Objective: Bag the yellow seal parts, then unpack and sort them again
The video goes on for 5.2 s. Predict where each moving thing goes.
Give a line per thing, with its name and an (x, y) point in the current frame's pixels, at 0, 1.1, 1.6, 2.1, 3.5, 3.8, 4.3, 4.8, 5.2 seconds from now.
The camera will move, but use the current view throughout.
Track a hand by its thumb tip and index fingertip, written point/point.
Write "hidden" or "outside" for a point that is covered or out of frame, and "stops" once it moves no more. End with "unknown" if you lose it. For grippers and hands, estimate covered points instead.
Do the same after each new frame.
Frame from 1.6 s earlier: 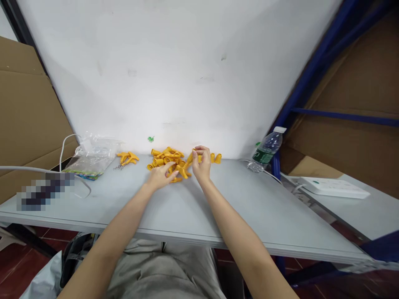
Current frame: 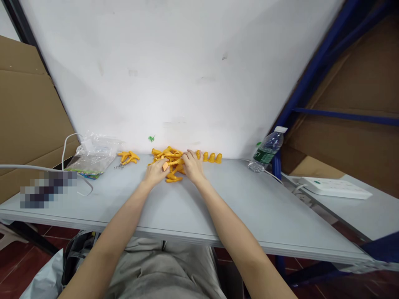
yellow T-handle corkscrew: (163, 166) (157, 163) (152, 158) (136, 155) stops
yellow flared plastic sleeve: (179, 162) (206, 155) (210, 163) (205, 160) stops
yellow T-handle corkscrew: (185, 173) (185, 173) (185, 173) (185, 173) (185, 173) (185, 173) (188, 174) (190, 171) (177, 164)
left hand: (167, 168)/(168, 161) (160, 163)/(160, 160) (154, 160)/(155, 159) (149, 156)/(143, 152) (135, 166)/(135, 159) (137, 167)/(138, 162) (147, 162)/(151, 159) (180, 183)/(185, 181) (179, 181)/(184, 174)
right hand: (186, 161)/(178, 158) (203, 157)/(205, 155) (210, 166)/(210, 165) (203, 168)/(203, 163) (199, 165)/(196, 161) (189, 168)/(184, 166) (193, 172)/(187, 171) (193, 169)/(190, 169) (192, 163)/(190, 163)

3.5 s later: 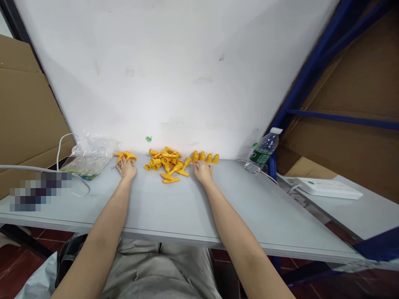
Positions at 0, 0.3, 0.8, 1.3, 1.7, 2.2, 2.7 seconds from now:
yellow T-handle corkscrew: (183, 173) (183, 173) (184, 175) (187, 171) (174, 164) (173, 160) (164, 165)
yellow flared plastic sleeve: (187, 162) (187, 162) (191, 164) (192, 168) (184, 160) (181, 162) (174, 165)
left hand: (132, 166)/(132, 159) (134, 168)/(135, 162) (144, 163)/(148, 160) (177, 183)/(182, 182) (176, 182)/(181, 175) (175, 179)/(180, 175) (167, 168)/(169, 160)
right hand: (196, 165)/(193, 162) (186, 169)/(181, 166) (190, 172)/(184, 172) (190, 170)/(187, 170) (189, 163)/(187, 163) (179, 163)/(176, 162) (172, 166)/(169, 165)

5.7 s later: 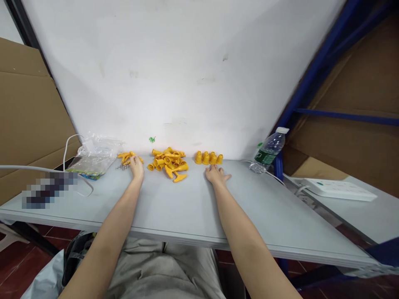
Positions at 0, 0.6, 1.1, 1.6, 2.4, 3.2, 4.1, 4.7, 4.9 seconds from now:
yellow T-handle corkscrew: (168, 172) (168, 172) (168, 172) (167, 171) (160, 163) (161, 165) stops
yellow flared plastic sleeve: (183, 168) (183, 168) (182, 167) (180, 169) (173, 164) stops
left hand: (136, 156)/(139, 155) (137, 166)/(138, 159) (138, 166)/(138, 161) (147, 162)/(149, 155) (161, 165)/(164, 156) unknown
right hand: (209, 168)/(210, 164) (209, 169)/(208, 169) (187, 168)/(183, 164) (183, 172)/(180, 167) (175, 166)/(173, 162) (177, 166)/(174, 165) (181, 163)/(175, 160) stops

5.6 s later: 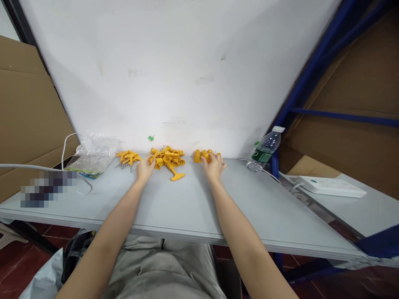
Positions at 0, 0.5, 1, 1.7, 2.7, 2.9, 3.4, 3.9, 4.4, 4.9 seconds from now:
yellow T-handle corkscrew: (151, 159) (138, 154) (133, 154) (132, 150) (134, 156) (134, 156) hidden hidden hidden hidden
yellow flared plastic sleeve: (206, 156) (217, 161) stops
yellow T-handle corkscrew: (178, 177) (178, 177) (178, 177) (178, 177) (177, 178) (178, 179) (178, 174) (175, 162) (159, 159) (155, 157)
yellow flared plastic sleeve: (170, 166) (170, 166) (170, 166) (170, 166) (170, 166) (170, 167) (168, 167) (186, 158) (175, 157) (171, 158)
left hand: (153, 159)/(152, 157) (149, 158)/(143, 151) (136, 155)/(138, 153) (137, 158)/(138, 152) (140, 167)/(140, 160) (141, 165)/(144, 160) (142, 166)/(141, 159) (147, 156)/(146, 148) (159, 161)/(160, 154) (155, 160)/(156, 152)
right hand: (204, 158)/(207, 155) (216, 167)/(216, 166) (213, 168)/(214, 165) (212, 167)/(212, 165) (178, 175)/(173, 173) (172, 175)/(173, 170) (172, 173)/(173, 173) (176, 161)/(179, 165) (171, 158)/(171, 160) (173, 162)/(172, 155)

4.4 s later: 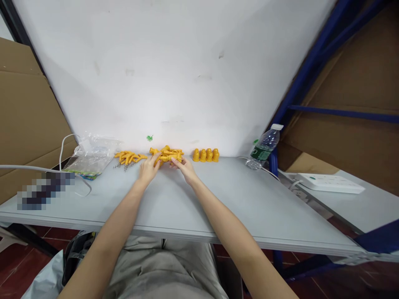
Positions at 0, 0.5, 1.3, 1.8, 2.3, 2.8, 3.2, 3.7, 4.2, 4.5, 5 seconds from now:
yellow T-handle corkscrew: (158, 159) (154, 157) (157, 163) (156, 162) (141, 156) (136, 152) (133, 154) (131, 155) (131, 154) hidden hidden
yellow flared plastic sleeve: (175, 157) (171, 158) (173, 162) (179, 161) (205, 160) (200, 162) (198, 159) stops
left hand: (159, 160)/(160, 153) (155, 159)/(156, 152) (159, 164)/(161, 157) (157, 163)/(158, 158) (145, 157)/(145, 154) (143, 154)/(140, 149) (137, 157)/(138, 154) (139, 164)/(139, 159) (143, 161)/(144, 159) (159, 165)/(159, 159) (161, 163)/(164, 156)
right hand: (171, 158)/(170, 159) (173, 162)/(172, 155) (174, 165)/(172, 160) (180, 163)/(177, 160) (204, 160)/(207, 160) (198, 163)/(200, 163) (196, 166)/(194, 164) (194, 167)/(192, 165) (195, 166)/(192, 164) (190, 164)/(187, 163) (170, 166)/(169, 165)

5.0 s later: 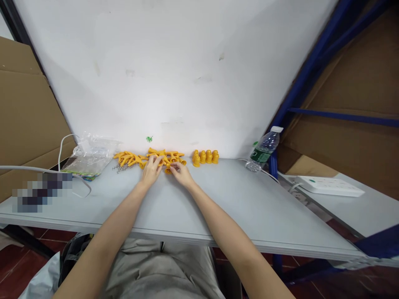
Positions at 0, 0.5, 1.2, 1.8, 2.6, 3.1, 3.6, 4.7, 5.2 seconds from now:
yellow T-handle corkscrew: (158, 160) (169, 153) (158, 157) (159, 160) (154, 162) (141, 155) hidden (136, 158) (141, 159)
yellow flared plastic sleeve: (167, 164) (173, 164) (173, 165) (174, 163) (179, 162) (209, 157) (207, 162) (204, 162) (204, 161)
left hand: (160, 164)/(164, 157) (167, 167)/(176, 158) (157, 162)/(163, 154) (159, 162)/(163, 157) (155, 163)/(155, 158) (145, 158)/(145, 154) unknown
right hand: (169, 167)/(169, 166) (172, 154)/(165, 163) (173, 160)/(170, 166) (177, 166)/(174, 161) (177, 164)/(177, 160) (206, 157)/(209, 156) (207, 163)/(206, 163) (204, 167)/(201, 168) (203, 166)/(200, 167)

